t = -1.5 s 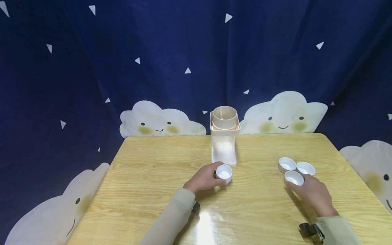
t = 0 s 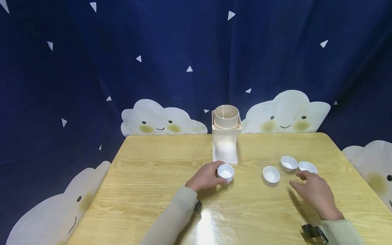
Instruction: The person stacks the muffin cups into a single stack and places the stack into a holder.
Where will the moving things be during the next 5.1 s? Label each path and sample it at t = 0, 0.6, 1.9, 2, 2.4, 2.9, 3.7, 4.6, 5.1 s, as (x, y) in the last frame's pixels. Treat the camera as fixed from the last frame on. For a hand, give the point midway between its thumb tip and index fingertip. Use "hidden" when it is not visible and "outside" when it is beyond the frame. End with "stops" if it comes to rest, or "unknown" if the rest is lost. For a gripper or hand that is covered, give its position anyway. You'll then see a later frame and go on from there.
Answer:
white muffin cup: (271, 176) (264, 169) (264, 168) (264, 168) (265, 162) (257, 158) (229, 162) (226, 166) (225, 170)
right hand: (295, 178) (275, 170) (264, 166) (265, 166) (265, 159) (256, 156) (230, 161) (228, 164) (227, 165)

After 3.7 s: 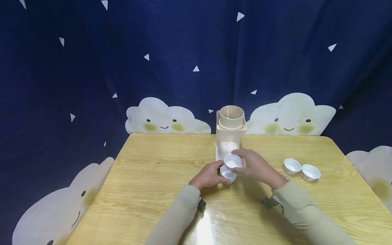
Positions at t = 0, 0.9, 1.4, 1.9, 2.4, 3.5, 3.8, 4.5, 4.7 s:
white muffin cup: (233, 163) (230, 167) (228, 171) stops
right hand: (234, 161) (231, 164) (231, 165) (242, 162) (272, 155) (307, 155) (309, 159) (311, 167) (311, 167)

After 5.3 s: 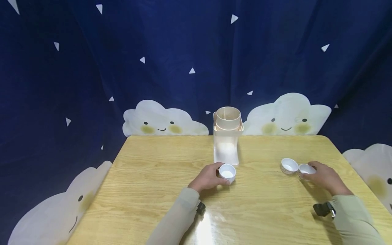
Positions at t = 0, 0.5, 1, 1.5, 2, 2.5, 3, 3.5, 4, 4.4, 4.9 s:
white muffin cup: (307, 171) (308, 172) (310, 170) (307, 163) (297, 159) (287, 162) (274, 163) (261, 165) (248, 165) (241, 166) (231, 167)
right hand: (306, 169) (307, 170) (310, 167) (305, 162) (294, 156) (283, 159) (271, 160) (260, 161) (247, 162) (240, 163) (232, 164)

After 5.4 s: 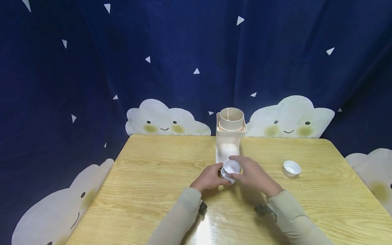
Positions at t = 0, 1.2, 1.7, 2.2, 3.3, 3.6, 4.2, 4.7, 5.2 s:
right hand: (232, 167) (241, 160) (259, 152) (274, 153) (288, 153) (288, 154) (292, 160) (293, 165) (293, 167)

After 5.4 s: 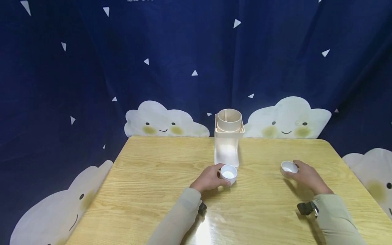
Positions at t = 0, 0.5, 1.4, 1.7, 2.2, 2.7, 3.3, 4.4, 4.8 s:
white muffin cup: (289, 169) (289, 168) (286, 165) (281, 162) (274, 161) (267, 162) (250, 163) (230, 167) (229, 168)
right hand: (290, 167) (290, 168) (286, 165) (281, 162) (275, 160) (268, 160) (252, 162) (234, 165) (233, 165)

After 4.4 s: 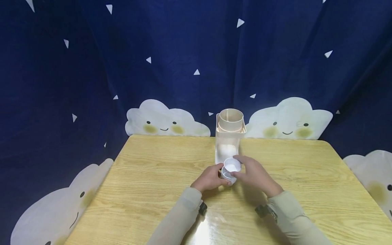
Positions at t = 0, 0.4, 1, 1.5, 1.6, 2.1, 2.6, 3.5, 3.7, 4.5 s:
white muffin cup stack: (228, 177) (229, 177) (229, 175) (230, 174) (230, 174) (230, 175) (231, 174) (234, 176) (237, 176) (238, 176)
white muffin cup: (232, 167) (231, 168) (230, 172) (230, 172) (230, 172) (230, 173) (231, 172) (234, 174) (237, 175) (239, 174)
left hand: (232, 178) (231, 178) (232, 177) (233, 178) (232, 177) (227, 175) (212, 171) (217, 167) (220, 167) (224, 171)
right hand: (235, 165) (234, 165) (235, 166) (237, 167) (237, 167) (235, 173) (230, 175) (233, 176) (236, 176) (238, 174)

